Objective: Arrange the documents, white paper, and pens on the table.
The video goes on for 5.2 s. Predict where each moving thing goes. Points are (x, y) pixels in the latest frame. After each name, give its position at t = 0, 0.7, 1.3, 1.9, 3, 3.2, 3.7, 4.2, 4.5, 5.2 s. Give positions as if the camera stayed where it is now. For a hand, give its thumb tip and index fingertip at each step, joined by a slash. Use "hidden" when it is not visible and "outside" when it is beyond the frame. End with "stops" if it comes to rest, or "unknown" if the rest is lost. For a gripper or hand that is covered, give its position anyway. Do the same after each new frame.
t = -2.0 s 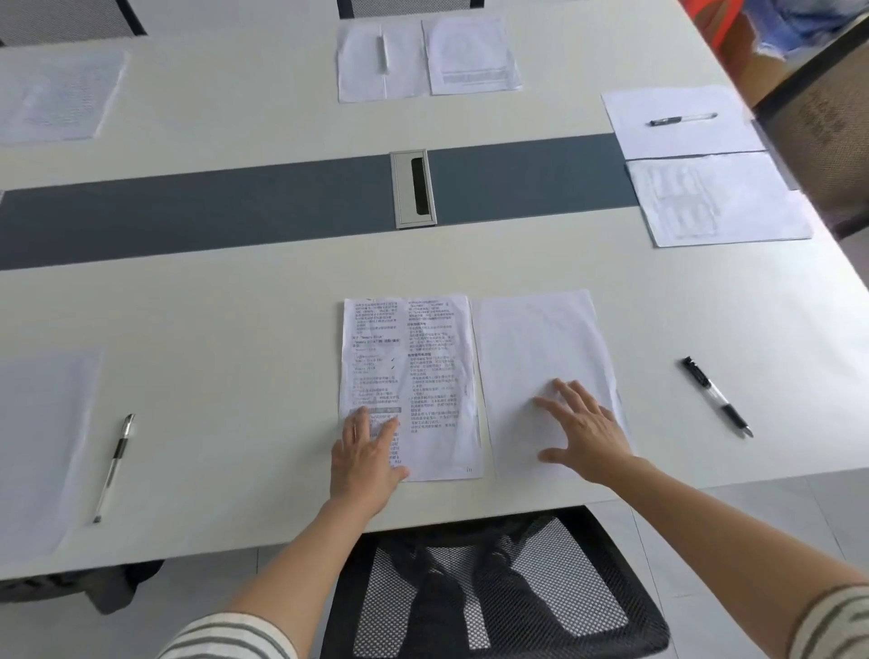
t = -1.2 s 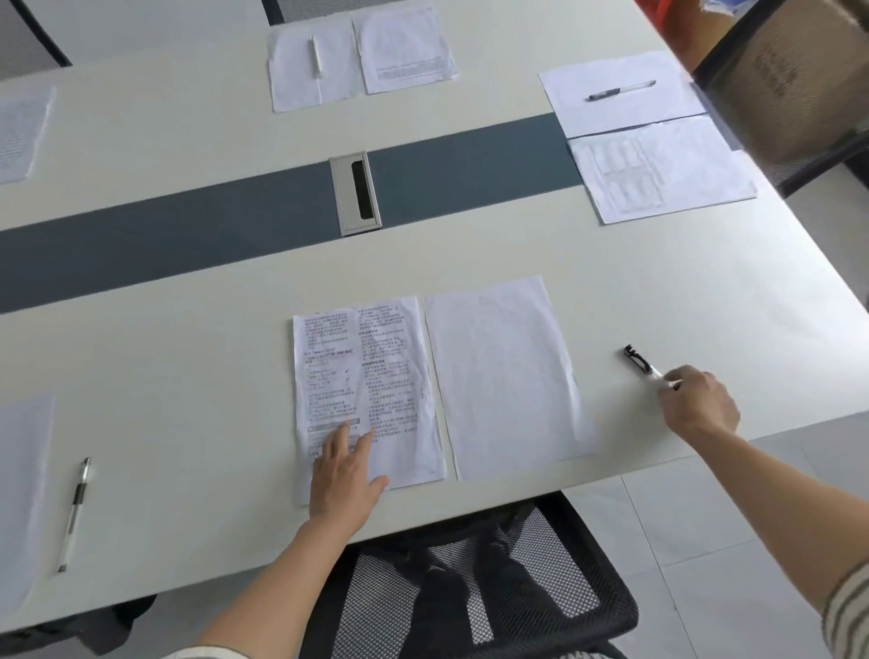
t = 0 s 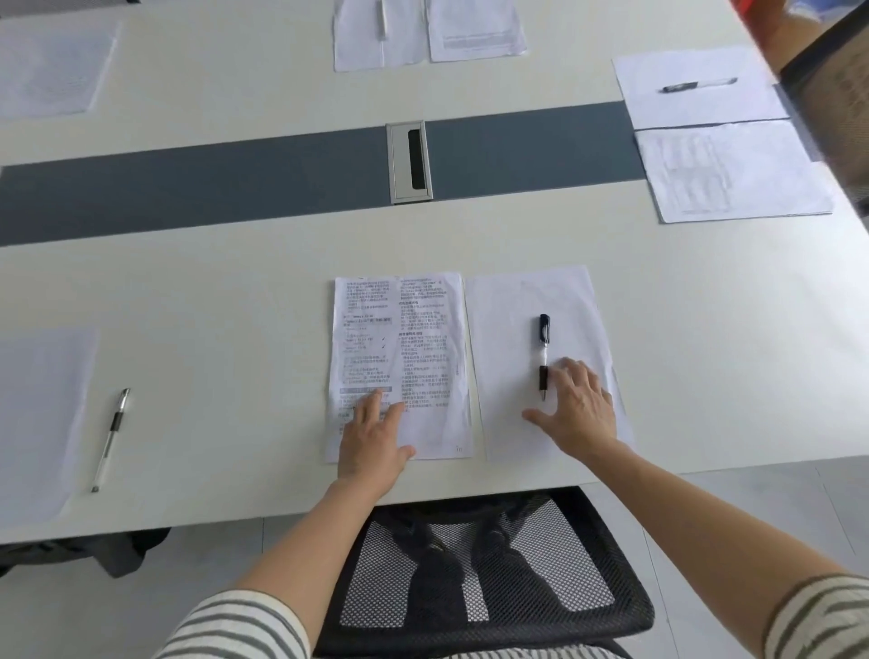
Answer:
left hand: (414, 440)/(400, 398) (410, 449)/(394, 408) (406, 446)/(390, 408) (306, 615)/(311, 603) outside outside outside outside outside outside
right hand: (524, 410)/(549, 368) (531, 388)/(552, 364) (533, 386)/(555, 364) (483, 571)/(478, 559) outside outside outside outside outside outside

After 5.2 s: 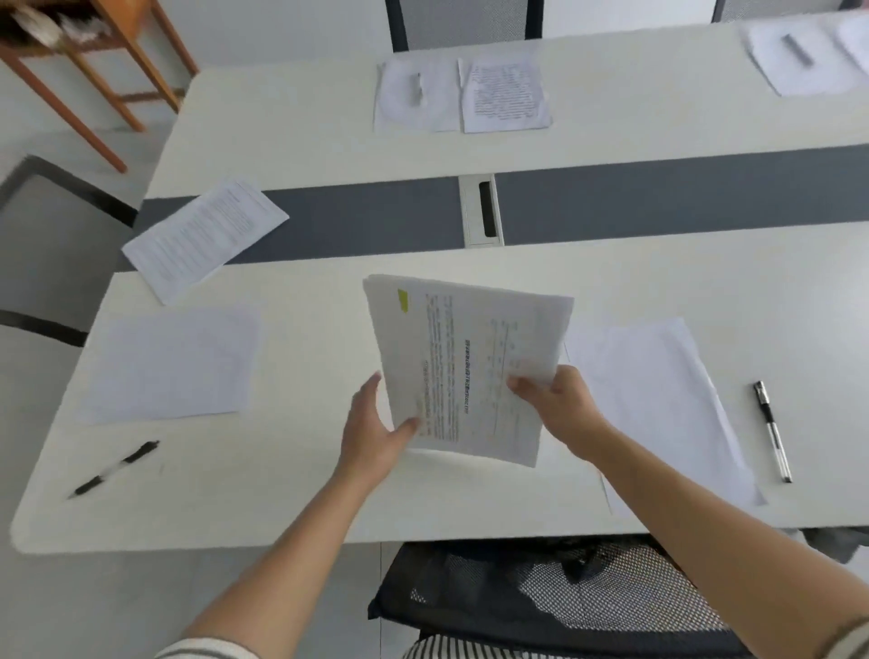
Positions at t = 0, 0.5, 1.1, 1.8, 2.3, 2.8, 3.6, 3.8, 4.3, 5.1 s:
printed document stack with green logo: (468, 370) (477, 371) (468, 401) stops
blank white sheet: (659, 408) (659, 408) (659, 408) (608, 401) (607, 392) stops
clear pen with black grip: (773, 431) (773, 431) (773, 431) (773, 431) (771, 422) (638, 379) (604, 397) stops
black mesh office chair: (563, 595) (563, 595) (563, 595) (563, 595) (563, 595) (563, 595) (563, 595) (563, 595) (567, 571) (465, 541)
left hand: (417, 418)/(381, 372) (418, 383)/(423, 372) (435, 462)/(429, 429) (452, 475)/(444, 420) (473, 467)/(459, 414) (477, 476)/(456, 425) (477, 475)/(456, 427) (442, 511)/(429, 497) (420, 561)/(417, 563) outside
right hand: (511, 377)/(505, 381) (517, 381)/(513, 367) (514, 395)/(530, 396) (564, 448)/(584, 399) (749, 429)/(776, 420) (648, 403)/(649, 395) (628, 421)/(639, 406) (667, 502)/(678, 485) (695, 558)/(689, 555) outside

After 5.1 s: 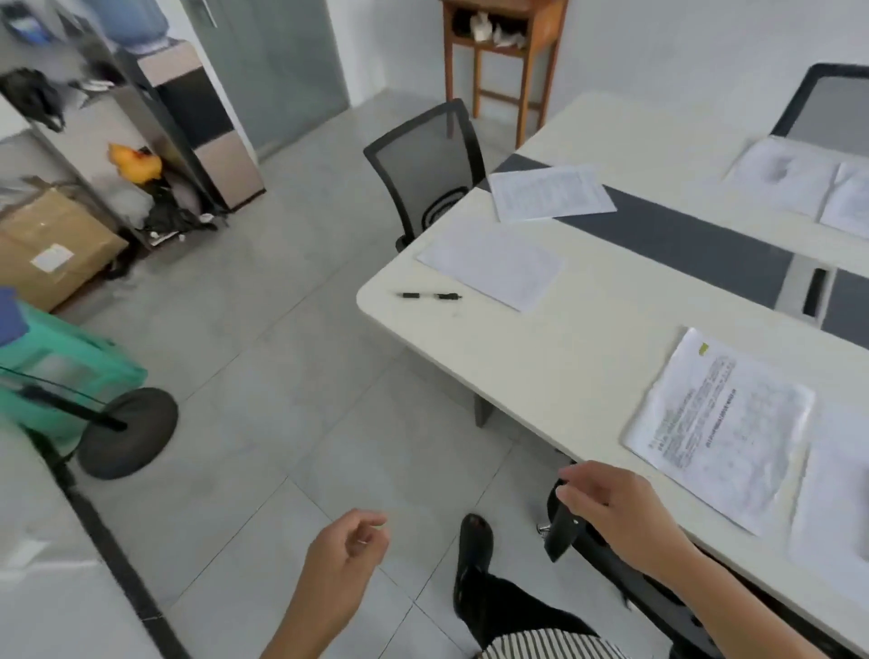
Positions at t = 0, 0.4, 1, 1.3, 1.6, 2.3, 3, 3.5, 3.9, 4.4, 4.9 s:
printed text document stack: (550, 193) (550, 193) (550, 193) (550, 193) (550, 193) (538, 190) (537, 216) (533, 195) (545, 170) (566, 190) (550, 197)
left hand: (387, 532)/(392, 528) (286, 428)/(290, 420) (211, 235)/(215, 230) (255, 158)/(265, 169) (320, 134)/(329, 143) (480, 153)/(479, 156) (495, 175)/(498, 180) (482, 141)/(498, 144) (534, 106)/(546, 102) (534, 123)/(533, 124) (511, 149)/(521, 152)
right hand: (562, 494)/(558, 484) (417, 366)/(415, 368) (335, 237)/(331, 237) (354, 215)/(350, 214) (386, 179)/(384, 178) (426, 170)/(427, 167) (461, 191)/(463, 189) (518, 177)/(523, 181) (534, 135)/(538, 121) (544, 162)/(545, 161) (538, 180)/(538, 192)

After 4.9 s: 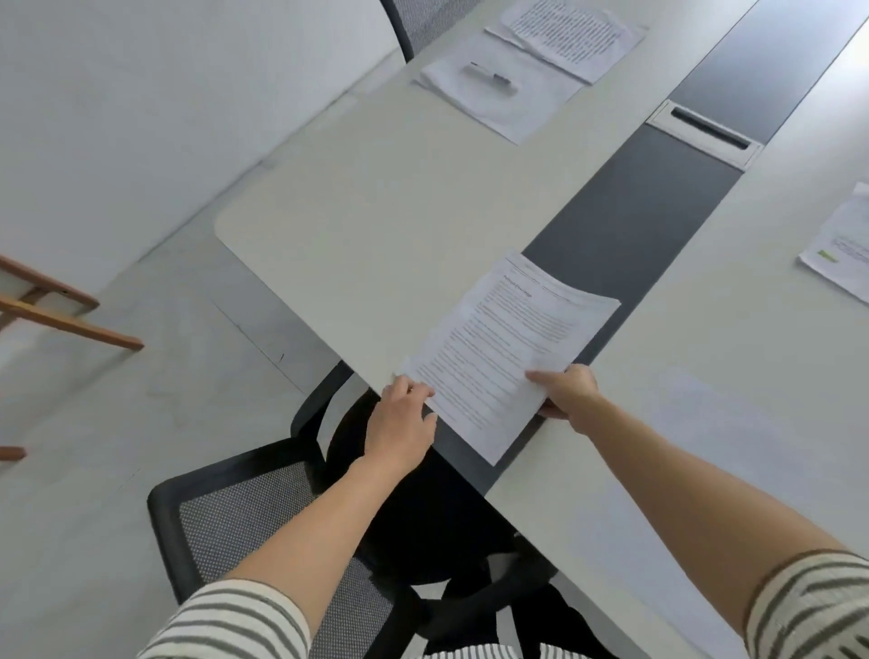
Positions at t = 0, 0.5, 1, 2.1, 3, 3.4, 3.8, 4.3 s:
printed text document stack: (505, 353) (487, 340) (473, 331) stops
blank white sheet: (699, 510) (699, 510) (699, 510) (682, 500) (600, 429) (592, 429) stops
black retractable pen: hidden hidden hidden (748, 528) (623, 449) (629, 409) (579, 404) (584, 408)
left hand: (434, 408)/(430, 387) (432, 400)/(425, 368) (439, 393)/(430, 360) (591, 544)/(611, 507) (485, 436)/(468, 396) (496, 438)/(485, 399) (507, 481)/(517, 441) (508, 481)/(517, 445)
right hand: (526, 375)/(537, 379) (520, 389)/(528, 355) (563, 388)/(576, 352) (724, 541)/(736, 503) (598, 475)/(612, 430) (621, 406)/(622, 412) (587, 411)/(603, 395) (592, 434)/(602, 426)

